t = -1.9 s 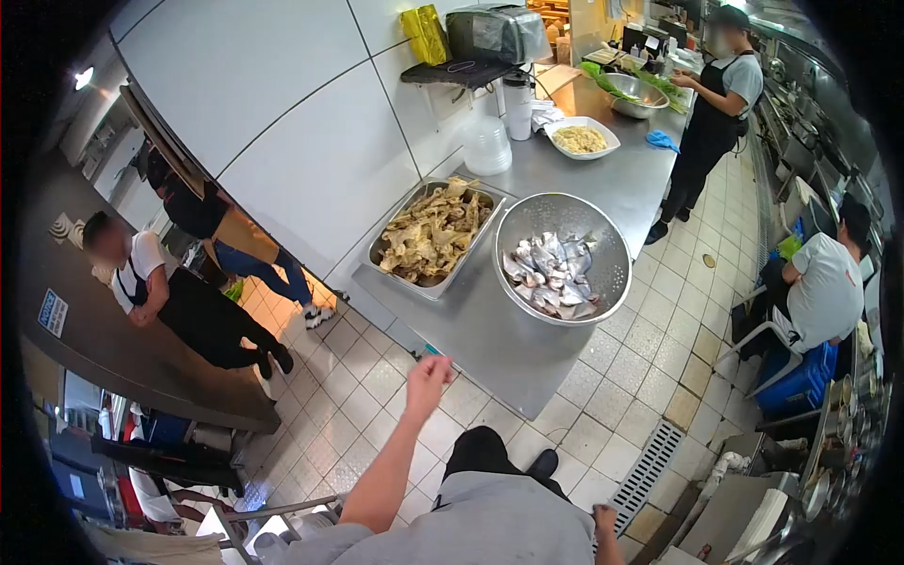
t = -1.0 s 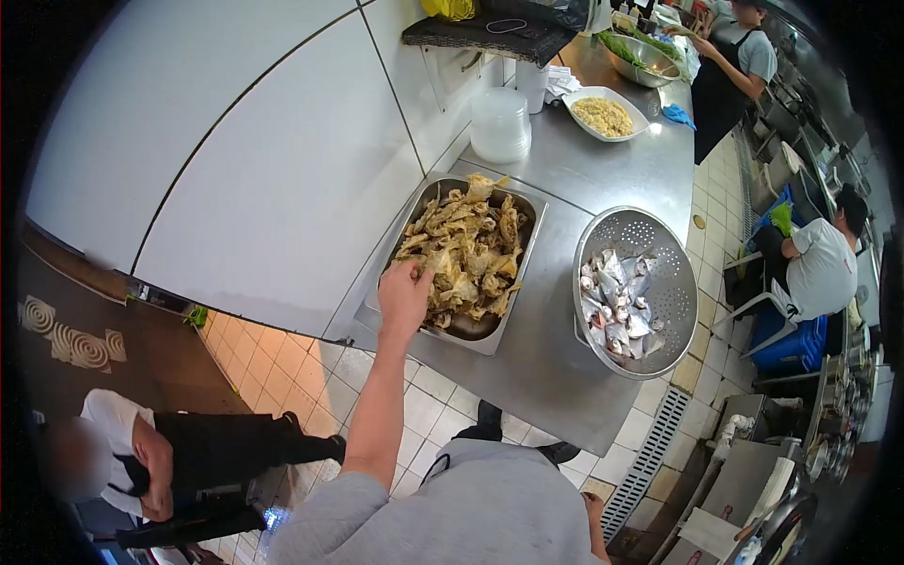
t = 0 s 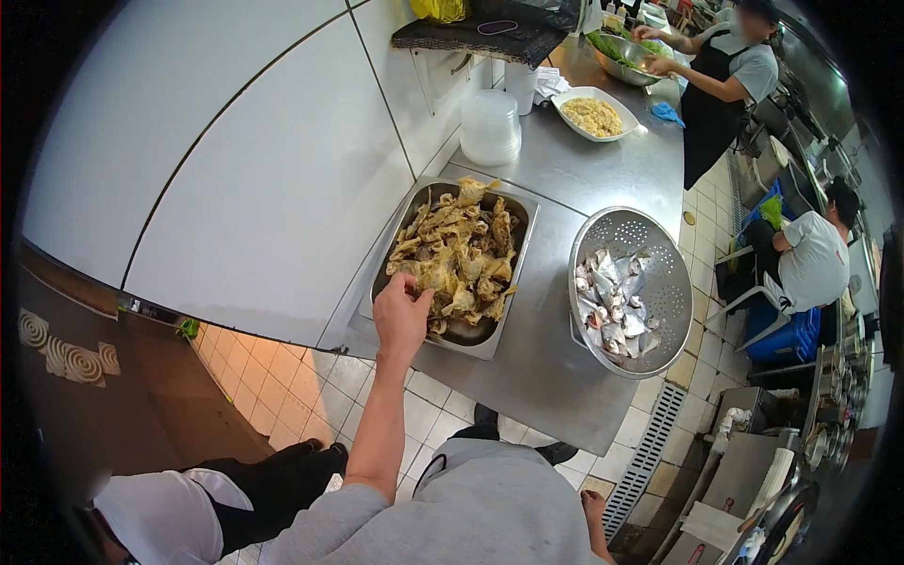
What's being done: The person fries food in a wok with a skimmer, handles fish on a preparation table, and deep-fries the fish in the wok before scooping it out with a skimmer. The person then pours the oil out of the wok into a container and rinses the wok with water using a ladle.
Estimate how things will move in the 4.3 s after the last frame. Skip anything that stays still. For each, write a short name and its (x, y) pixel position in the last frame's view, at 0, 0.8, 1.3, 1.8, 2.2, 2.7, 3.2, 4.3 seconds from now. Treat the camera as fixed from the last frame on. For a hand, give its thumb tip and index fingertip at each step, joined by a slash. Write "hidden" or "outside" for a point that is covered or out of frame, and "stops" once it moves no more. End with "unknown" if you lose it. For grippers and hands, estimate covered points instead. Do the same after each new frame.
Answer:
piece of fried fish: (434, 273) (424, 234) (429, 243) stops
left hand: (429, 293)/(415, 287) (422, 260)/(408, 251) (456, 310)/(446, 304) (452, 312)/(451, 308) (450, 313)/(448, 309) (430, 274)/(425, 267) (506, 219)/(495, 210) (409, 225)/(406, 223)
right hand: (583, 491)/(583, 492) (582, 489)/(582, 488) (580, 492)/(582, 491) (579, 487)/(579, 487) (578, 490)/(579, 491) (575, 493)/(576, 492) (576, 493)/(576, 494) (560, 509)/(560, 509)

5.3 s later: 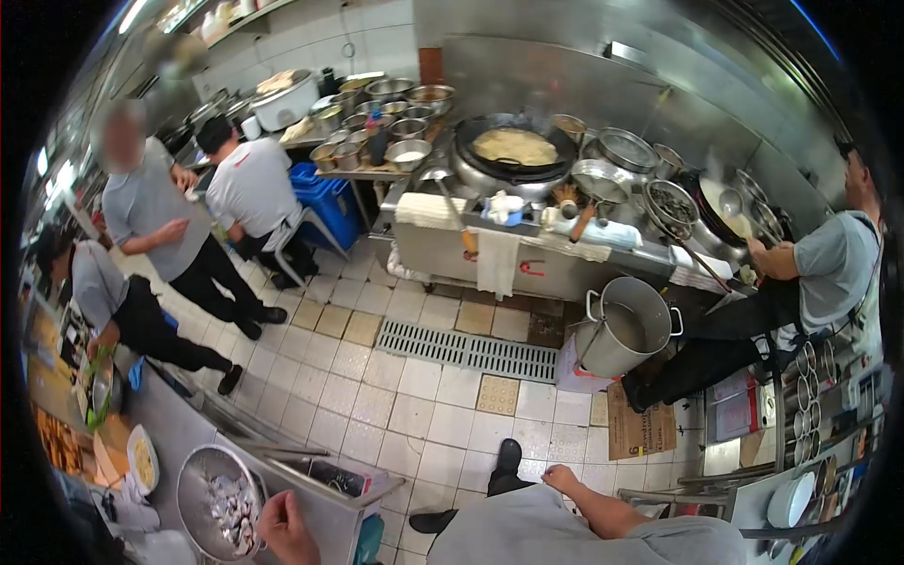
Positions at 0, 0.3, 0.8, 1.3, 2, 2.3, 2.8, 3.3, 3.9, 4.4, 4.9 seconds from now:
mesh skimmer with wooden handle: (596, 192) (596, 192) (596, 192) (596, 192) (599, 190) (601, 177) (555, 126) (532, 138) (562, 133) (532, 148) (554, 143)
left hand: (286, 499)/(290, 501) (414, 406)/(411, 409) (486, 315)/(464, 306) (499, 249)/(476, 240) (490, 277)/(483, 282) (486, 285)/(479, 293) stops
right hand: (539, 479)/(545, 478) (592, 467)/(598, 471) (588, 450)/(589, 452) (595, 402)/(594, 407) (576, 222)/(576, 229) (585, 211)/(589, 212) (591, 181)/(589, 178) (569, 173)/(566, 174) (583, 159)/(582, 160) (559, 161)/(558, 166) (576, 164)/(575, 168)

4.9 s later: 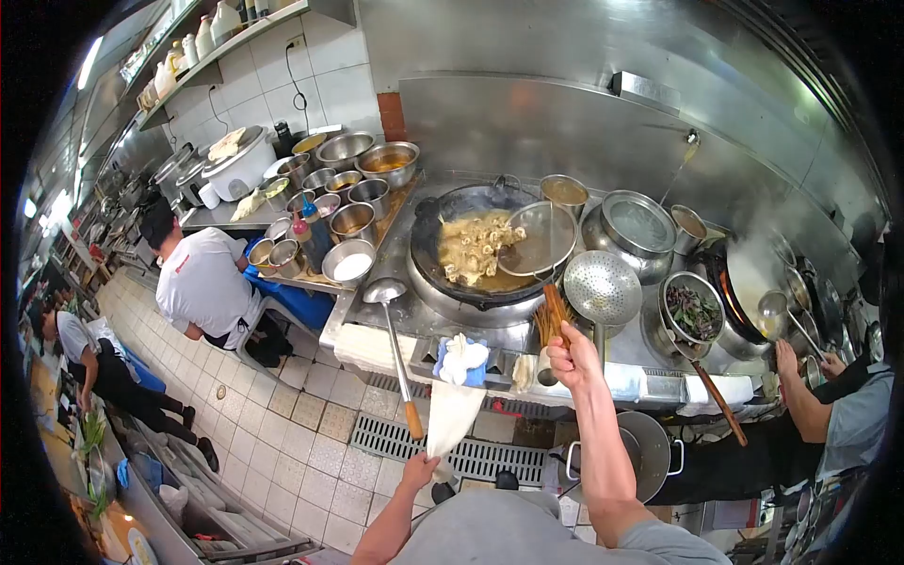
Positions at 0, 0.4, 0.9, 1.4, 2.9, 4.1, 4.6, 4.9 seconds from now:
mesh skimmer with wooden handle: (538, 249) (538, 233) (519, 237) (521, 235) hidden hidden hidden hidden
left hand: (438, 458)/(432, 462) (439, 460)/(432, 463) (433, 461)/(426, 464) (434, 461)/(426, 461) outside outside outside outside
right hand: (561, 325)/(559, 333) (571, 327)/(571, 317) (555, 335)/(566, 314) (558, 335)/(570, 311) (525, 493)/(531, 475) outside outside outside

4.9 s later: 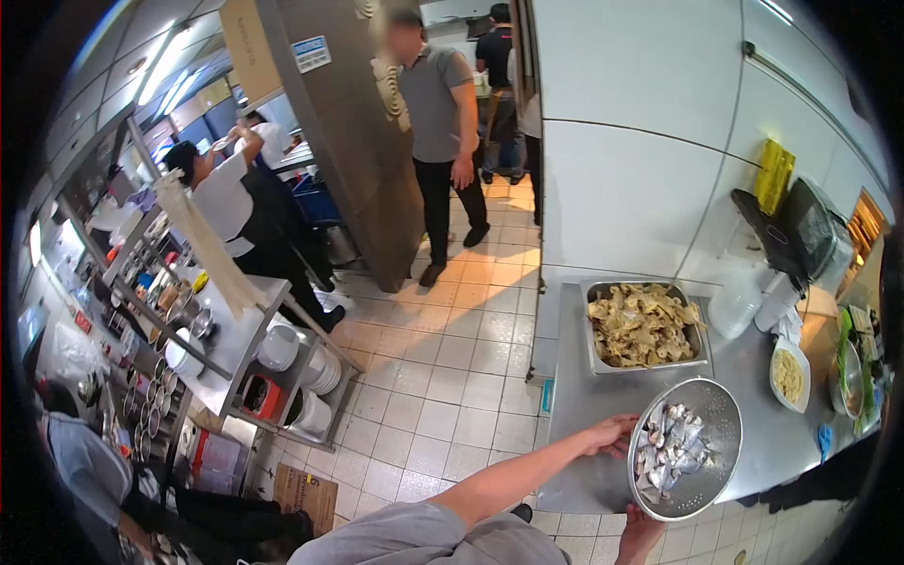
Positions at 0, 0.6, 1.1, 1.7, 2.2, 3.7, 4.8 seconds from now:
steel colander of raw fish: (685, 449) (672, 455) (527, 455) (275, 395) (270, 328) (225, 282) (214, 256)
long beige towel: (209, 247) (209, 247) (209, 247) (209, 247) (209, 247) (176, 257) (181, 284)
left hand: (637, 420)/(644, 416) (624, 445)/(634, 441) (455, 470)/(467, 462) (243, 422)/(249, 418) (241, 351)/(247, 347) (227, 262)/(213, 262) (214, 291)/(210, 285)
right hand: (658, 507)/(657, 494) (649, 490)/(655, 477) (528, 495)/(537, 484) (294, 415)/(301, 409) (295, 354)/(298, 349) (241, 290)/(242, 287) (220, 189)/(220, 182)

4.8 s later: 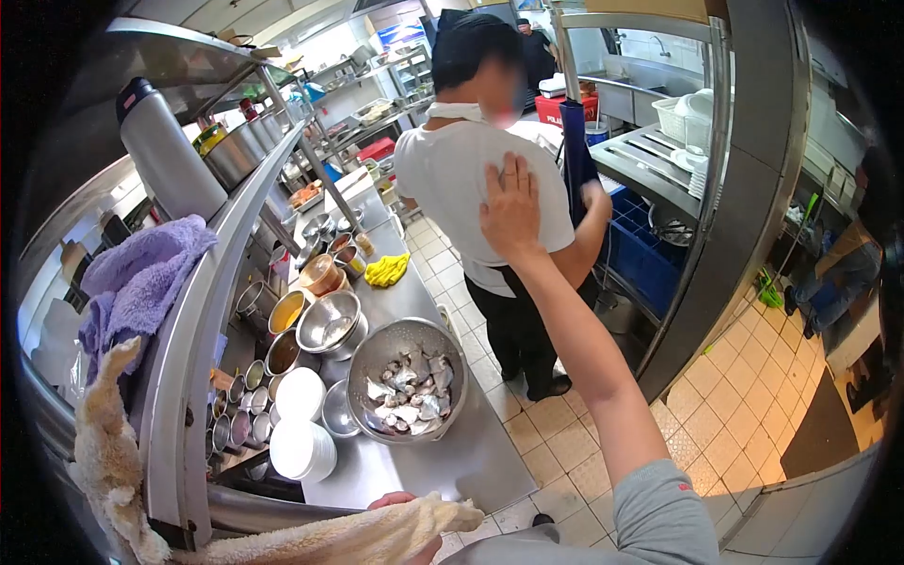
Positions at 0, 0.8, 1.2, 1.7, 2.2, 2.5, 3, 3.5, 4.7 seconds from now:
long beige towel: (282, 547) (251, 533) (252, 523) (278, 422) (270, 422) (232, 433) (215, 452) (210, 465) (399, 346)
left hand: (375, 513)/(368, 510) (428, 508)/(419, 496) (438, 510)/(425, 501) (430, 531)/(430, 514) (389, 551)/(385, 543) (374, 557)/(374, 549) (392, 553)/(393, 543) (411, 535)/(398, 519) (415, 543)/(392, 529)
right hand: (489, 195)/(494, 173) (453, 411)/(468, 409) (440, 418)/(445, 417) (440, 421)/(439, 423) (441, 425)/(440, 432) (461, 388)/(499, 362) (428, 434)/(425, 424) (392, 358)/(428, 273) (525, 234)/(534, 186)

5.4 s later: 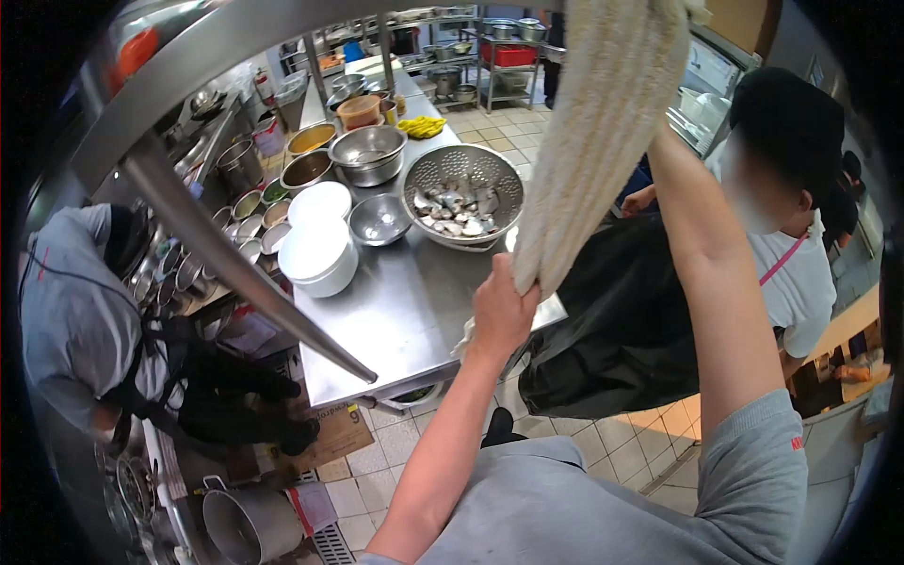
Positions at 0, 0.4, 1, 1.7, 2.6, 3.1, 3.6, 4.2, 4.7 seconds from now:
long beige towel: (600, 134) (630, 137) (627, 167) (621, 137) (593, 223) (540, 237) hidden hidden hidden
left hand: (534, 283)/(513, 262) (534, 307)/(508, 287) (508, 309)/(483, 289) (507, 286)/(484, 271) (485, 379)/(470, 366) (457, 559)/(451, 557) outside outside outside
right hand: (601, 99)/(615, 69) (574, 107)/(586, 74) (511, 155)/(516, 145) (489, 113)/(497, 89) (516, 157)/(515, 149) (566, 224)/(558, 231) (496, 448)/(498, 447) (325, 552)/(330, 548) outside

